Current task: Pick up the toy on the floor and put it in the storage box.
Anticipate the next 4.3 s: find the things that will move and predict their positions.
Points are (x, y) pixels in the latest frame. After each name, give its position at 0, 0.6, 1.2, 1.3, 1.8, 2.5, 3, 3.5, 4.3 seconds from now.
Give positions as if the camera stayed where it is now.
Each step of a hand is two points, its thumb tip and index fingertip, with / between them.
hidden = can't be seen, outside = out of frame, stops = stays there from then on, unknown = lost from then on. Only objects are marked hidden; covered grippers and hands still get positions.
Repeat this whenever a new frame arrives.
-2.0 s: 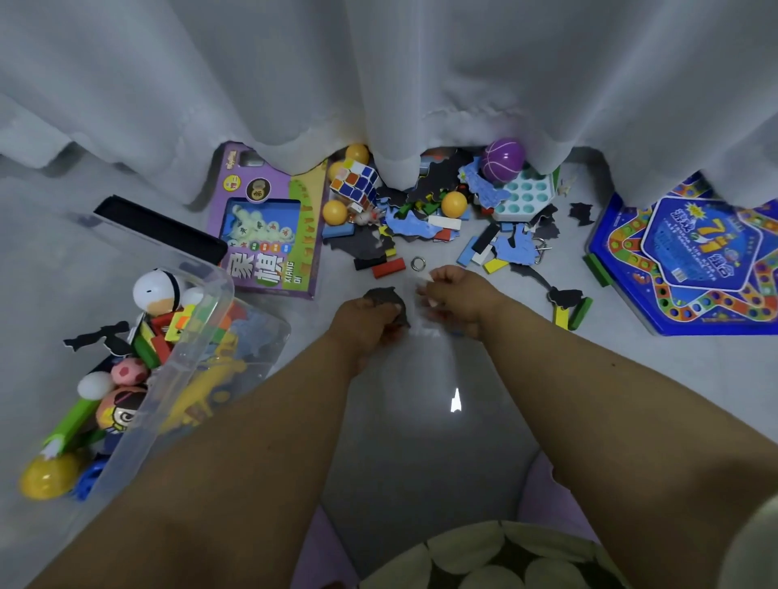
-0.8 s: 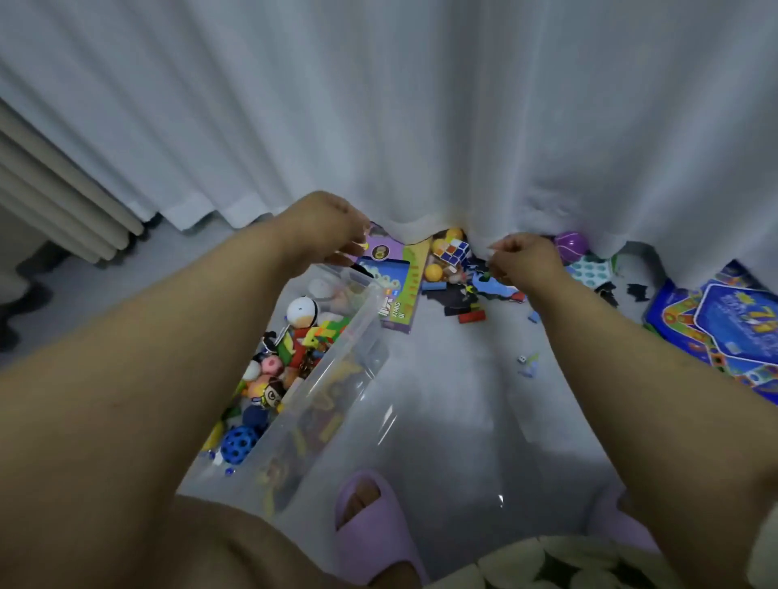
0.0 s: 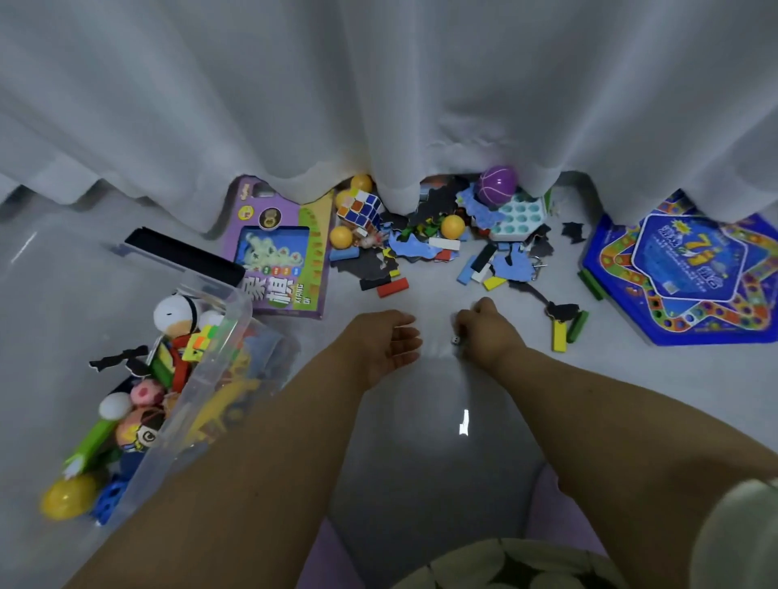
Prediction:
die and tiny game pieces: (458, 340) (459, 348) (385, 355) (385, 353) (396, 323) (403, 317) (399, 322) (398, 321) (377, 327)
blue puzzle piece with small blocks: (509, 266) (509, 266) (509, 266) (509, 266) (508, 253) (463, 286) (451, 296) (442, 300) (455, 293)
left hand: (408, 321)/(418, 326) (403, 346)/(414, 352) (377, 331)/(405, 343) (375, 329)/(405, 341) (387, 302)/(415, 307) (393, 294)/(421, 300) (390, 300)/(418, 306) (388, 301)/(417, 306) (367, 302)/(397, 308)
right hand: (462, 347)/(463, 329) (467, 350)/(470, 349) (458, 346)/(452, 345) (442, 338)/(438, 338) (469, 293)/(493, 244) (458, 300)/(459, 263) (463, 316)/(439, 260) (452, 318)/(449, 276) (442, 308)/(459, 299)

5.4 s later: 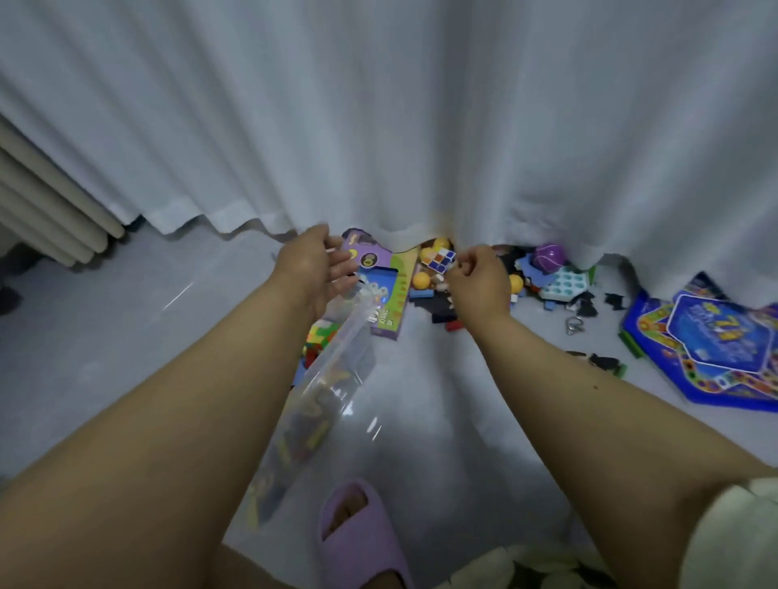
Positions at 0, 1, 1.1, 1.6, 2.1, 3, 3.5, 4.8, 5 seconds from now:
yellow domino block: hidden hidden (531, 371) (459, 347) (454, 343) hidden hidden hidden hidden
green domino block: (620, 370) hidden hidden (461, 360) (455, 353) hidden hidden hidden hidden
long black puzzle piece: hidden (509, 366) (508, 366) (509, 360) (509, 360) (508, 357) (500, 361) (477, 331) (483, 338)
left hand: (328, 227)/(344, 243) (472, 342)/(482, 357) (474, 348)/(479, 358) (467, 320)/(479, 331) (467, 332)/(472, 322) (468, 323)/(457, 321) (418, 331)/(414, 320) (407, 344)/(404, 340) (411, 334)/(405, 331)
right hand: (456, 266)/(457, 261) (527, 351)/(530, 343) (528, 348)/(529, 343) (500, 324)/(489, 321) (547, 313)/(547, 305) (503, 375)/(501, 357) (495, 368)/(505, 363) (475, 335)/(486, 331) (474, 325)/(486, 333)

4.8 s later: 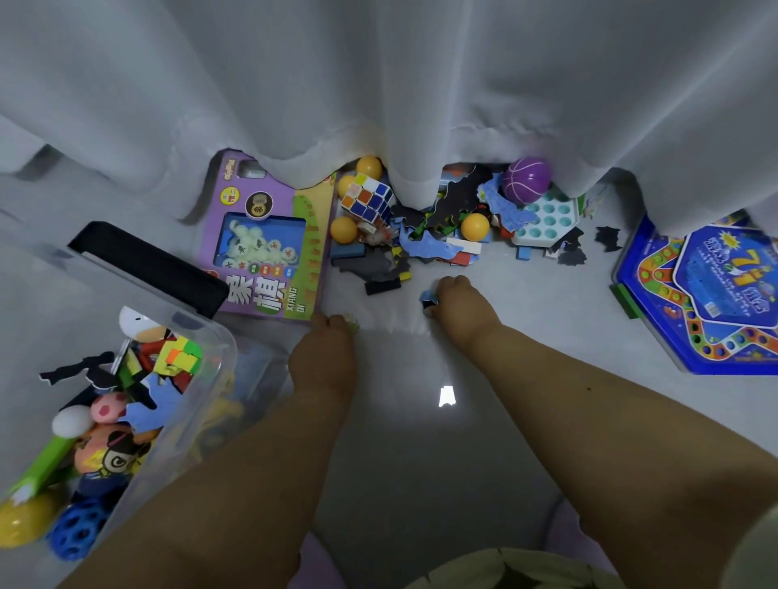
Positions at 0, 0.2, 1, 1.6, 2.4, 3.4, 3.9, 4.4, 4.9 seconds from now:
Rubik's cube: (366, 198) (366, 198) (366, 198) (366, 198) (366, 198) (386, 214) (401, 246) (397, 247) (374, 214)
small purple basketball: (526, 180) (526, 180) (526, 180) (526, 180) (526, 180) (513, 184) (509, 202) (516, 199) (522, 133)
mint hexagonal pop-it toy: (547, 220) (547, 220) (547, 220) (547, 220) (547, 220) (563, 218) (559, 235) (527, 221) (481, 200)
long black puzzle piece: (429, 306) (438, 323) (175, 322) hidden hidden hidden hidden hidden hidden
light blue domino block: (428, 296) (429, 289) (176, 256) hidden hidden hidden hidden hidden hidden
left hand: (333, 335)/(331, 324) (338, 320)/(330, 310) (40, 303)/(42, 338) (17, 266)/(35, 287) (398, 266)/(348, 198) (402, 237)/(386, 188) (408, 280)/(396, 222) (419, 284)/(391, 228) (395, 274)/(375, 182)
right hand: (427, 306)/(442, 295) (425, 295)/(441, 305) (205, 257)/(203, 279) (292, 279)/(288, 274) (511, 244)/(528, 228) (485, 223)/(491, 182) (483, 251)/(486, 201) (499, 239)/(506, 185) (489, 166)/(516, 105)

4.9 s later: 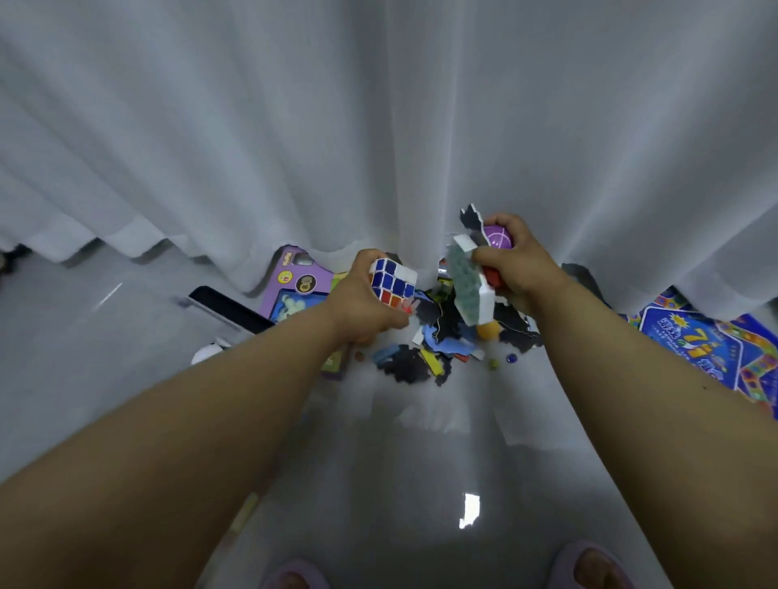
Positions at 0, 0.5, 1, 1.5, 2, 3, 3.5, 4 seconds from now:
Rubik's cube: (391, 283) (110, 363) (105, 507) hidden hidden hidden hidden hidden
small purple basketball: (495, 239) (264, 264) (243, 441) stops
mint hexagonal pop-it toy: (469, 282) (210, 324) (190, 434) stops
left hand: (404, 323)/(393, 265) (108, 423)/(130, 333) (219, 322)/(226, 303) (439, 364)/(435, 357) (380, 360)/(370, 328) (390, 331)/(388, 330) (426, 433)/(405, 399) (390, 458)/(378, 460)
right hand: (465, 256)/(479, 223) (170, 315)/(198, 260) (371, 313)/(369, 297) (562, 391)/(589, 377) (490, 374)/(501, 355) (459, 380)/(453, 374) (468, 367)/(464, 360) (491, 387)/(495, 372)

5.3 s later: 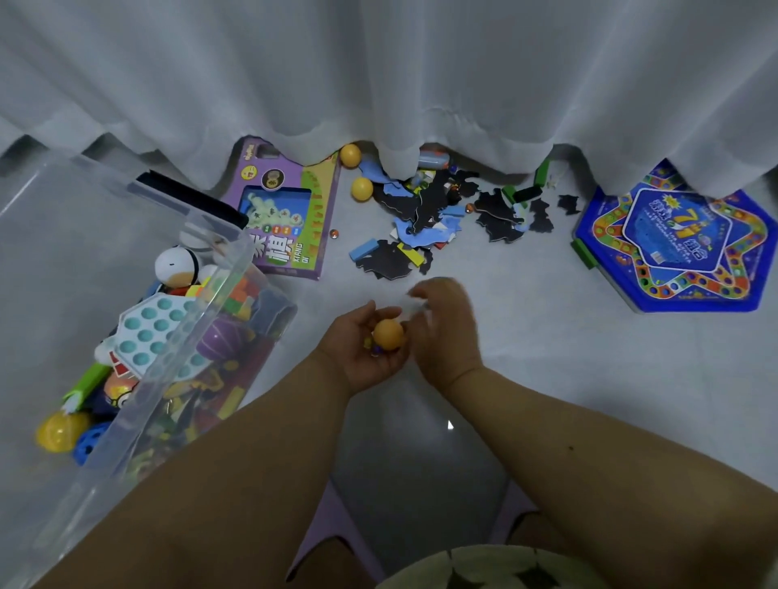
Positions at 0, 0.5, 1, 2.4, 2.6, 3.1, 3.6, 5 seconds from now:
orange ping-pong ball: (388, 334) (365, 318) (333, 310) (326, 297) (324, 302) (325, 302) (349, 265) (326, 221)
orange ping-pong ball: (475, 175) (475, 175) (336, 380) (305, 247) (297, 222) (282, 202) (315, 182) (277, 156)
orange ping-pong ball: (361, 188) (361, 188) (361, 188) (361, 188) (361, 188) (361, 188) (361, 188) (315, 132)
orange ping-pong ball: (350, 155) (350, 155) (350, 155) (350, 155) (350, 155) (350, 155) (350, 155) (310, 127)
amber glass marble: (333, 233) (333, 233) (333, 233) (333, 233) (333, 233) (334, 230) hidden (293, 163)
left hand: (376, 302)/(404, 312) (361, 285)/(381, 301) (330, 284)/(343, 290) (333, 264)/(345, 265) (322, 268)/(339, 255) (318, 251)/(330, 252) (322, 208)/(349, 211) (285, 141)/(309, 161)
right hand: (417, 305)/(409, 296) (388, 295)/(386, 277) (366, 431)/(358, 408) (348, 252)/(347, 245) (359, 238)/(352, 226) (334, 233)/(335, 231) (325, 216)/(325, 213) (304, 120)/(299, 98)

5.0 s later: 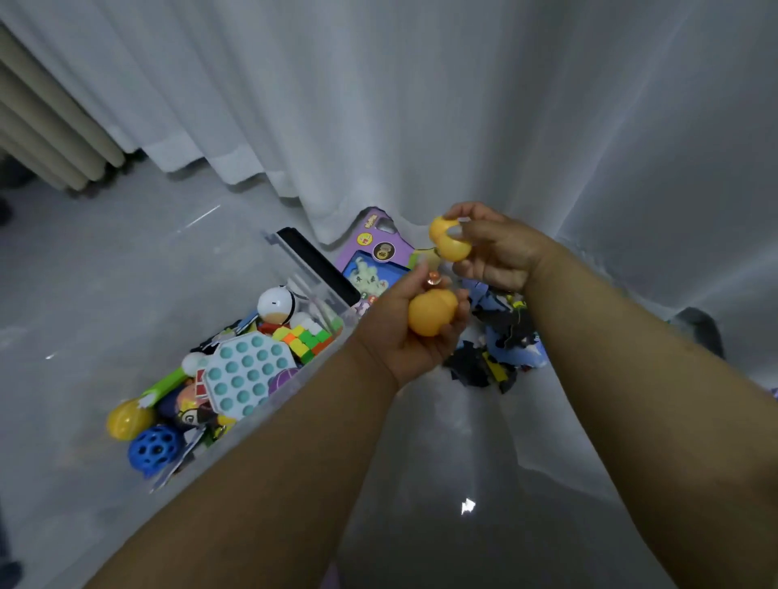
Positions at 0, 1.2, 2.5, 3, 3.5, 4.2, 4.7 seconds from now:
orange ping-pong ball: (427, 315) (271, 328) (271, 328) (271, 328) (271, 328) (271, 328) hidden
orange ping-pong ball: (442, 230) (291, 317) (291, 317) (291, 317) (291, 317) (291, 317) hidden
bunch of black and blue puzzle pieces: (513, 334) (513, 334) (515, 341) (503, 364) (501, 371) (508, 345) (395, 243)
left hand: (431, 257)/(447, 281) (433, 266)/(438, 268) (486, 348)/(476, 363) (490, 349)/(484, 357) (479, 347)/(476, 356) (487, 313)/(502, 324) (376, 222)/(408, 238)
right hand: (446, 233)/(450, 215) (522, 346)/(548, 341) (504, 341)/(554, 326) (493, 342)/(519, 339) (485, 341)/(491, 344) (496, 315)/(498, 312) (380, 213)/(388, 210)

